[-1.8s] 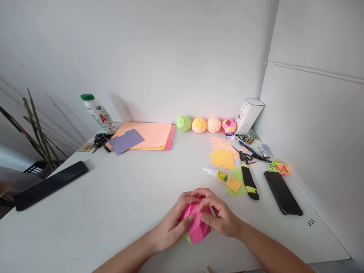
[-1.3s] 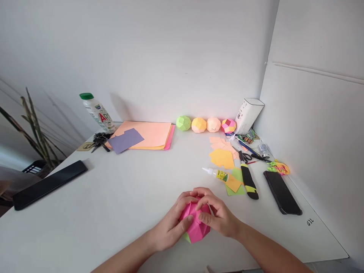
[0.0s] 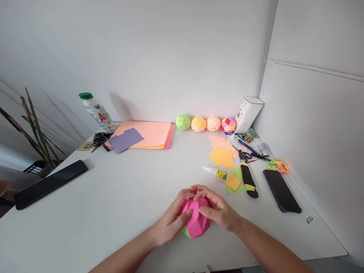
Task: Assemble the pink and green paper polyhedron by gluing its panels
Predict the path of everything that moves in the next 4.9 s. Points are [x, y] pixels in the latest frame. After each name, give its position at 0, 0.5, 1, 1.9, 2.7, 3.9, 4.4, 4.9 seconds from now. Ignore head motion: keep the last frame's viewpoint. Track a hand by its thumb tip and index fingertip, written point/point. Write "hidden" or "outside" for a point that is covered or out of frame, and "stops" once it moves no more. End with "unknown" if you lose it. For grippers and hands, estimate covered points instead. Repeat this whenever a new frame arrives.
pink and green paper polyhedron: [195, 218] [195, 218] [194, 228] [194, 229] [191, 219] [179, 207] [178, 209] [182, 218]
black and yellow utility knife: [249, 180] [249, 180] [249, 180] [249, 180] [249, 180] [244, 171] [249, 174] [256, 179]
left hand: [191, 208]/[199, 200] [190, 204]/[197, 199] [189, 203]/[198, 204] [192, 206]/[200, 204] [188, 199]/[193, 198] [173, 184]/[181, 188] [174, 184]/[181, 189] [180, 187]/[187, 194]
right hand: [199, 208]/[195, 203] [198, 206]/[194, 199] [204, 217]/[194, 213] [206, 217]/[193, 215] [199, 225]/[192, 201] [242, 173]/[243, 167] [250, 165]/[251, 163] unknown

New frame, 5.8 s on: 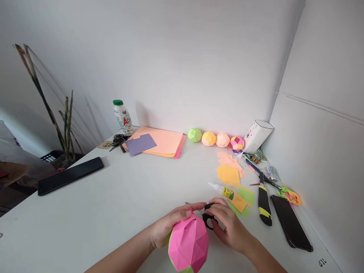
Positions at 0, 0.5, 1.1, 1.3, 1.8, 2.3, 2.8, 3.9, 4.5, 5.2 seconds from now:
pink and green paper polyhedron: [188, 244] [185, 246] [186, 254] [186, 259] [184, 265] [183, 265] [183, 265] [184, 261] [195, 235] [197, 234]
black-handled scissors: [205, 215] [216, 217] [222, 220] [223, 221] [226, 228] [223, 227] [215, 224] [220, 222] [206, 201] [206, 201]
left hand: [193, 212]/[205, 206] [190, 215]/[205, 215] [195, 222]/[202, 230] [196, 226]/[201, 233] [196, 230]/[201, 241] [196, 229]/[201, 241] [195, 229]/[200, 239] [195, 228]/[202, 235] [194, 218]/[201, 214] [201, 228]/[204, 212]
right hand: [217, 220]/[206, 214] [217, 218]/[211, 215] [231, 212]/[231, 223] [234, 218]/[231, 228] [239, 232]/[226, 229] [236, 232]/[224, 230] [226, 214]/[223, 227] [231, 211]/[228, 226] [213, 218]/[209, 206] [204, 227]/[198, 208]

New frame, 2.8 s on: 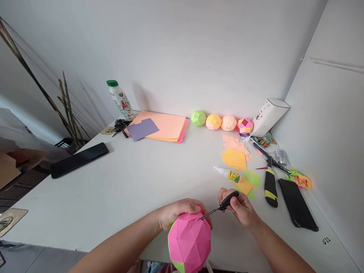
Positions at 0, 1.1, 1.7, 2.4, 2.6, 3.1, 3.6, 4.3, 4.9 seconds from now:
pink and green paper polyhedron: [189, 242] [190, 239] [200, 216] [202, 215] [202, 215] [203, 216] [208, 215] [207, 212] [210, 230]
black-handled scissors: [221, 207] [226, 205] [211, 184] stops
left hand: [200, 211]/[206, 219] [200, 210]/[207, 216] [200, 201]/[206, 197] [207, 210]/[209, 195] [208, 214]/[210, 196] [206, 219]/[210, 199] [203, 233]/[214, 192] [214, 237]/[207, 191] [213, 257]/[219, 201]
right hand: [233, 198]/[229, 209] [237, 196]/[234, 209] [218, 200]/[214, 189] [210, 209]/[204, 191] [209, 209]/[203, 191] [210, 207]/[202, 193] [213, 205]/[206, 190] [215, 198]/[206, 192] [215, 200]/[207, 195]

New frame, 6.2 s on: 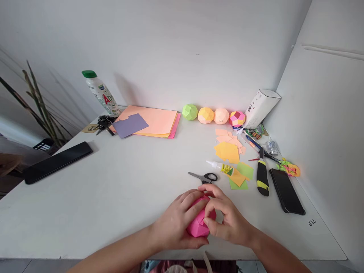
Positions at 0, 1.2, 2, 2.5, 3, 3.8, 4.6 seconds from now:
right hand: [206, 221]/[209, 223] [204, 215]/[202, 220] [202, 213]/[200, 215] [202, 212]/[200, 213] [201, 214]/[199, 216] stops

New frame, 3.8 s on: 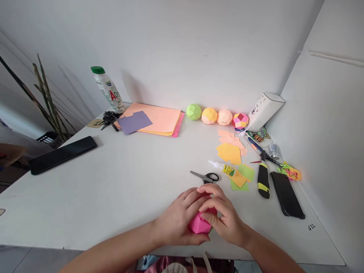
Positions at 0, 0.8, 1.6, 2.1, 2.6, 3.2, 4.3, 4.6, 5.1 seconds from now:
right hand: [203, 211]/[201, 214] [204, 213]/[202, 215] [206, 215]/[203, 209] [205, 214]/[202, 208] [203, 212]/[203, 209] [204, 211]/[203, 209] [203, 209]/[204, 207] [205, 210]/[206, 207] [210, 209]/[206, 213]

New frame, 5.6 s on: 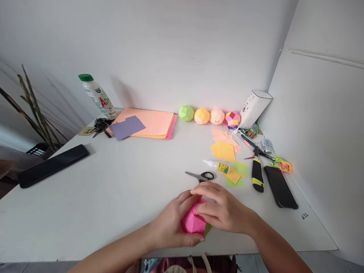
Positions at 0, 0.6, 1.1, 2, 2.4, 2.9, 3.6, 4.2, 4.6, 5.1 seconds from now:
pink and green paper polyhedron: [196, 217] [194, 218] [192, 210] [191, 212] [191, 209] [186, 196] [189, 214] [187, 221] [187, 227] [187, 232]
black-handled scissors: [201, 177] [201, 177] [201, 177] [201, 177] [201, 177] [200, 179] [203, 186] [216, 178] [224, 194] [221, 199]
left hand: [200, 235]/[207, 195] [200, 235]/[207, 199] [200, 225]/[201, 191] [203, 227]/[202, 194] [202, 219]/[199, 190] [194, 205]/[191, 179] [188, 233]/[200, 192] [179, 227]/[201, 196] [182, 248]/[202, 204] [182, 256]/[203, 212]
right hand: [200, 210]/[199, 218] [198, 205]/[198, 219] [201, 200]/[193, 209] [197, 207]/[195, 214] [200, 206]/[201, 219] [214, 181]/[209, 184] [212, 194]/[199, 189] [221, 183]/[211, 177] [223, 195]/[222, 192] [219, 203]/[217, 199]

